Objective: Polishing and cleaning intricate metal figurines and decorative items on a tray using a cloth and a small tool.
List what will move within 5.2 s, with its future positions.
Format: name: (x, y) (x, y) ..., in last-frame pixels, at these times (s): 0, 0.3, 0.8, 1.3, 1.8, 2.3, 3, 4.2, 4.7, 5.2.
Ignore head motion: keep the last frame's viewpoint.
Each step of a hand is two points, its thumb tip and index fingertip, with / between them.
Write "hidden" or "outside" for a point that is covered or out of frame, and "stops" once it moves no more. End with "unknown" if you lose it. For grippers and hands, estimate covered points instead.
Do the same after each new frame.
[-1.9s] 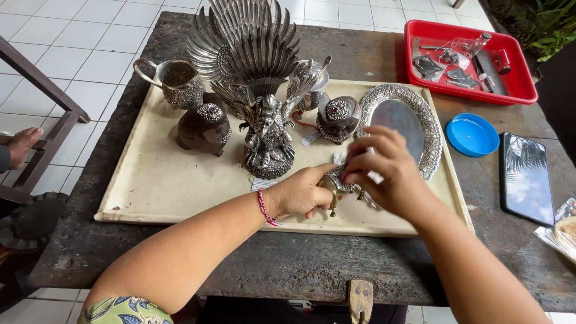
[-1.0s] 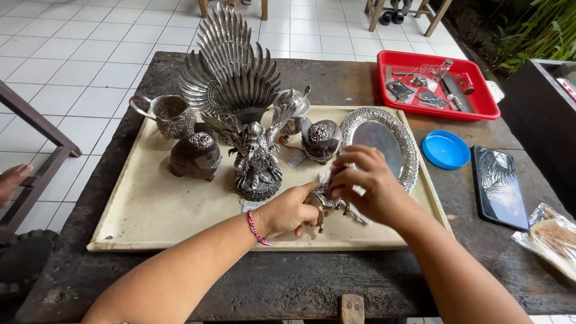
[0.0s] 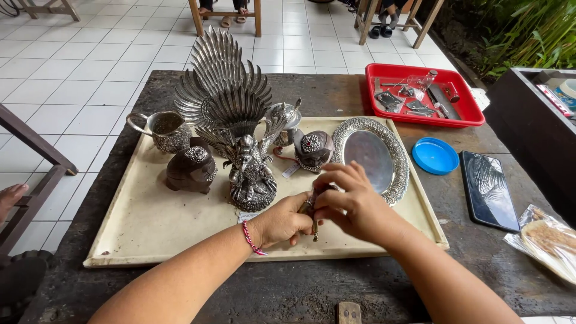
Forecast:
brass animal figurine with silver saddle: (311, 207) (310, 207) (318, 205) (318, 205) (311, 206) (321, 204) (321, 206) (323, 208) (308, 214) (320, 210)
left hand: (311, 230)/(325, 202) (310, 230)/(324, 207) (312, 230)/(326, 201) (313, 230)/(326, 197) (314, 228)/(323, 195) (314, 230)/(325, 194) (309, 231)/(325, 200) (312, 229)/(320, 204) (318, 230)/(318, 205) (310, 232)/(300, 206)
right hand: (311, 216)/(316, 207) (312, 216)/(317, 207) (321, 203)/(327, 197) (325, 201)/(330, 195) (315, 213)/(319, 207) (331, 193)/(336, 188) (329, 196)/(335, 190) (328, 198)/(334, 193) (312, 207)/(320, 202) (325, 195)/(330, 191)

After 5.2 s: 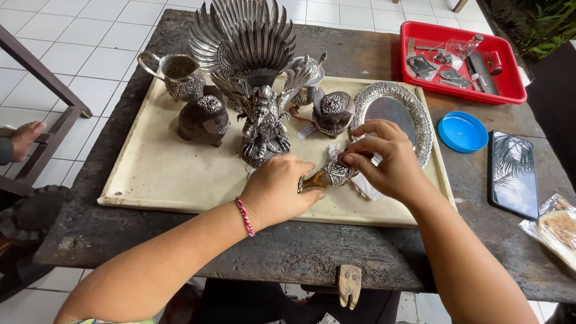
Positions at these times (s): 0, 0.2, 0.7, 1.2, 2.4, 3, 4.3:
brass animal figurine with silver saddle: (332, 175) (330, 175) (323, 176) (323, 176) (324, 174) (327, 170) (318, 170)
small purple polishing cloth: (347, 159) (341, 162) (339, 162) (343, 161) (337, 164) (342, 162) (328, 166)
left hand: (320, 195)/(313, 168) (334, 215)/(327, 179) unknown
right hand: (340, 159)/(346, 155) (335, 163)/(340, 158) (330, 166)/(337, 162) (339, 162)/(345, 158) (329, 170)/(336, 166) (337, 167)/(343, 160) (324, 177)/(330, 170)

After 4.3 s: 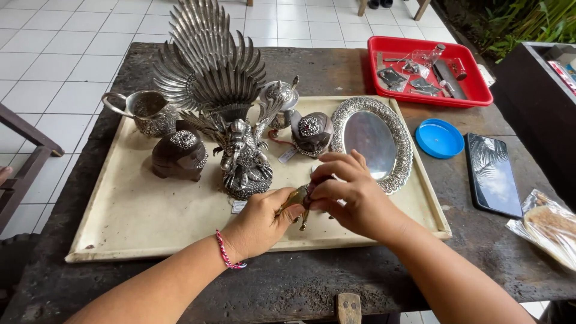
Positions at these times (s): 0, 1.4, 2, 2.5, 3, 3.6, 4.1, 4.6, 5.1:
brass animal figurine with silver saddle: (302, 195) (308, 197) (314, 200) (308, 198) (301, 197) (306, 194) (304, 194) (312, 194) (303, 198)
small purple polishing cloth: (312, 190) (320, 190) (329, 185) (319, 189) (311, 199) (321, 186) (317, 190) (329, 179) (316, 190)
right hand: (310, 202)/(315, 194) (313, 200)/(322, 192) (320, 191)/(329, 187) (314, 203)/(323, 193) (310, 209)/(318, 197) (316, 200)/(324, 191) (316, 198)/(323, 190) (323, 190)/(331, 181) (311, 203)/(319, 195)

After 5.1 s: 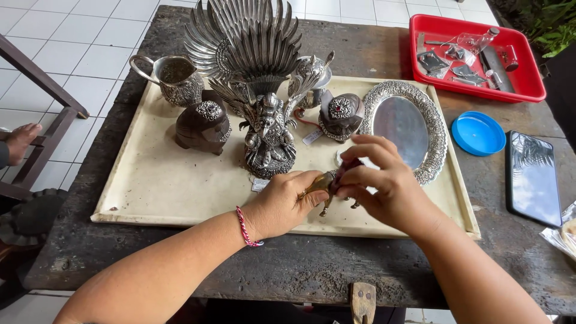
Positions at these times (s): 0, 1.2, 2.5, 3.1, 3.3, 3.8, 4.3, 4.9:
small purple polishing cloth: (342, 176) (341, 180) (346, 177) (358, 170) (340, 180) (355, 172) (345, 177) (358, 166)
right hand: (336, 189)/(345, 181) (339, 184)/(349, 176) (339, 190)/(349, 181) (350, 179)/(359, 170) (335, 193)/(343, 181) (348, 177)/(357, 168) (338, 187)/(348, 180) (347, 178)/(359, 170)

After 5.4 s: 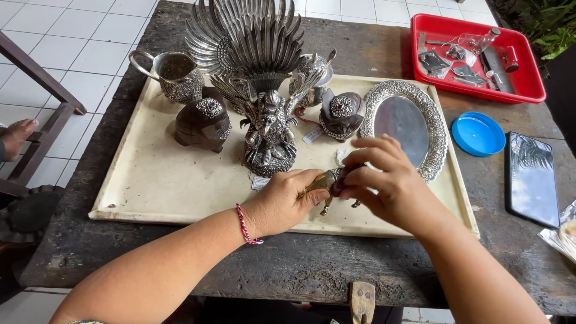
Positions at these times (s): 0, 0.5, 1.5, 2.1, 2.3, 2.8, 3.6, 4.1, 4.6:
brass animal figurine with silver saddle: (328, 180) (336, 180) (327, 180) (336, 180) (335, 181) (336, 183) (329, 184) (330, 183) (339, 183)
small purple polishing cloth: (342, 181) (357, 168) (344, 178) (353, 170) (350, 172) (357, 170) (347, 177) (347, 178) (360, 169)
right hand: (338, 191)/(348, 181) (349, 180)/(359, 169) (337, 190)/(352, 178) (348, 179)/(359, 171) (347, 180)/(357, 170) (351, 176)/(361, 168) (339, 189)/(351, 178) (343, 186)/(355, 175) (351, 177)/(364, 169)

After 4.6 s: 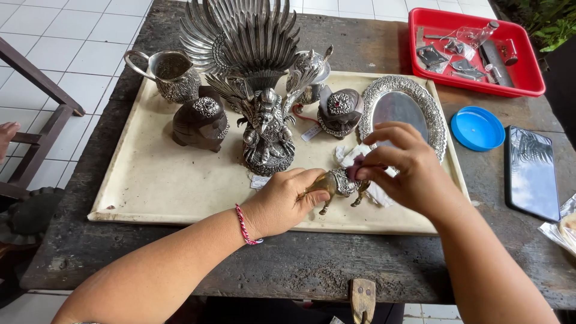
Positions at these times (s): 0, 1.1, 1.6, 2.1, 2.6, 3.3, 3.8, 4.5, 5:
small purple polishing cloth: (358, 167) (359, 168) (341, 180) (346, 171) (356, 165) (356, 162) (344, 177) stops
left hand: (330, 192)/(330, 175) (332, 198)/(333, 177) (329, 193)/(330, 178) (327, 188)/(327, 176) (326, 186)/(328, 176) (326, 187)/(328, 176) (329, 192)/(327, 187) stops
right hand: (350, 176)/(363, 167) (351, 177)/(362, 169) (339, 190)/(350, 180) (344, 182)/(355, 171) (351, 175)/(361, 164) (350, 172)/(358, 164) (342, 187)/(348, 177) (344, 185)/(349, 174) (345, 182)/(349, 169)

